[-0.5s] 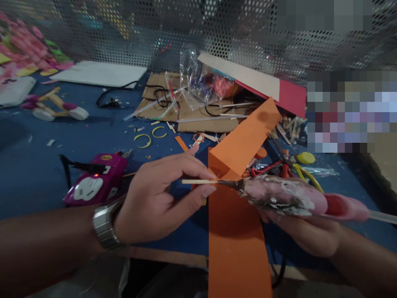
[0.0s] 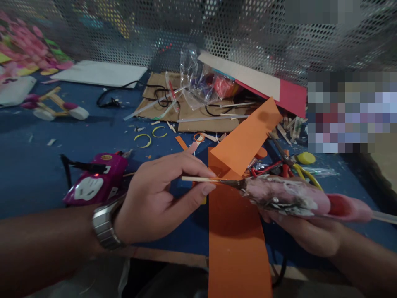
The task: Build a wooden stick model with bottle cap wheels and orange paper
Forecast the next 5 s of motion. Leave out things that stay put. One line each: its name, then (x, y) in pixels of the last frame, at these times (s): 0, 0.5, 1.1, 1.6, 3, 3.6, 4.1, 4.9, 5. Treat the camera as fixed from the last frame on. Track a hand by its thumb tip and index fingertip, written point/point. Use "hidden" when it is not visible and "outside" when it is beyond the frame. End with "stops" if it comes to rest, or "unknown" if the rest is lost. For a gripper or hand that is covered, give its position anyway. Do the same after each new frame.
pink hot glue gun: (299, 199) (300, 198) (297, 194) (300, 195) (312, 176) (392, 180) (381, 191) (361, 191) (358, 191)
left hand: (214, 187)/(214, 185) (211, 185)/(213, 181) (206, 181)/(212, 179) (204, 179)/(210, 177) (208, 181)/(217, 181) (208, 180)/(209, 178) (211, 183)/(210, 178) stops

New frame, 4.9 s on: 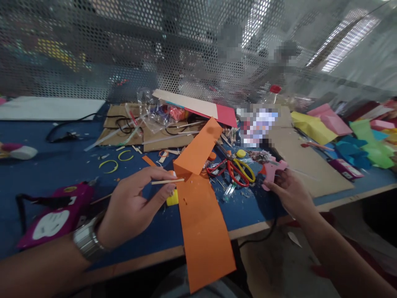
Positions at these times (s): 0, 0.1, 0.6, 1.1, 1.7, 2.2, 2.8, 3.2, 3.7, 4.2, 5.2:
wooden stick model with orange paper and yellow wheel: (170, 182) (169, 182) (170, 183) (170, 184) (170, 186) (175, 189) (175, 189) (174, 190) (175, 191) (175, 193) (176, 195)
left hand: (173, 182)/(173, 181) (172, 183)/(172, 181) (173, 184)/(173, 182) (172, 184)/(173, 183) (175, 187)/(176, 185) (180, 191)/(179, 188) (182, 192)/(180, 190) (182, 192)/(181, 190) (183, 192)/(183, 192) (182, 195)/(183, 196) (181, 196)/(182, 198)
right hand: (260, 181)/(267, 167) (262, 179)/(267, 169) (268, 177)/(272, 168) (270, 176)/(274, 171) (187, 195)/(185, 174) (179, 199)/(178, 175) (183, 193)/(179, 178) (183, 193)/(178, 180) (184, 191)/(178, 179) (185, 195)/(178, 175) (189, 196)/(178, 178)

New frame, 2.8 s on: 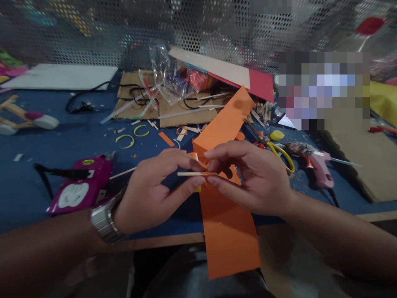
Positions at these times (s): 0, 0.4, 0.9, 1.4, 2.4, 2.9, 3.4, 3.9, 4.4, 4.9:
wooden stick model with orange paper and yellow wheel: (196, 174) (195, 174) (196, 176) (196, 179) (197, 181) stops
left hand: (204, 178)/(202, 174) (204, 178)/(204, 174) (205, 178)/(206, 177) (205, 182)/(205, 182) (203, 182)/(204, 184) (206, 182)/(204, 186) (204, 181)/(204, 184) (207, 184)/(206, 187) (209, 187)/(208, 188) (209, 186)/(209, 187)
right hand: (207, 180)/(203, 160) (207, 180)/(202, 163) (208, 178)/(202, 162) (208, 182)/(202, 157) (213, 183)/(203, 160) (211, 188)/(199, 165) (214, 184)/(214, 193) (213, 185)/(212, 187) (213, 185)/(211, 188) (218, 181)/(211, 188)

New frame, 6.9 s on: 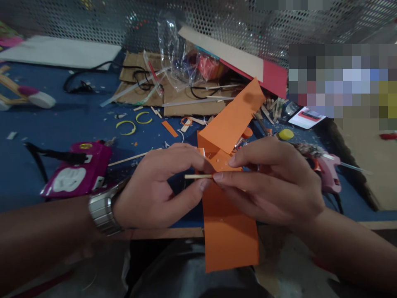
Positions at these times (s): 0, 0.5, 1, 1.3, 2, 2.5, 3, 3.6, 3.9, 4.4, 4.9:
pink hot glue gun: (327, 166) (327, 166) (327, 166) (327, 166) (327, 166) (327, 166) (327, 166) (327, 166) (327, 166) (329, 165) (374, 166)
wooden stick model with orange paper and yellow wheel: (202, 176) (202, 173) (200, 175) (199, 169) (204, 187) (201, 185) (201, 185) (201, 185) (201, 185) (201, 182) (200, 176)
left hand: (211, 182)/(215, 183) (211, 179)/(214, 180) (209, 178)/(206, 186) (211, 173)/(207, 179) (214, 206)/(222, 182) (213, 201)/(214, 182) (199, 169)/(202, 183) (140, 117)/(166, 170) (165, 152)/(209, 148) (219, 193)/(215, 193) (214, 184)/(213, 184)
right hand: (222, 176)/(217, 179) (212, 182)/(218, 175) (209, 184)/(213, 179) (208, 188)/(211, 170) unknown

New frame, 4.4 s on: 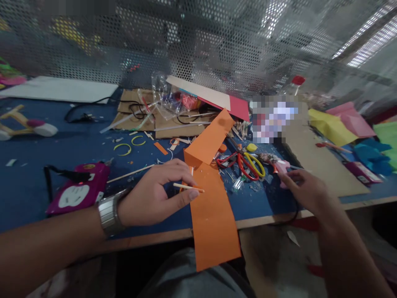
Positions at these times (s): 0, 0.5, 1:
pink hot glue gun: (280, 168) (297, 165) (291, 154)
left hand: (201, 191)/(199, 193) (197, 185)/(197, 186) (199, 184)/(197, 183)
right hand: (277, 174)/(286, 179) (287, 170)/(293, 175) (280, 166)/(271, 157)

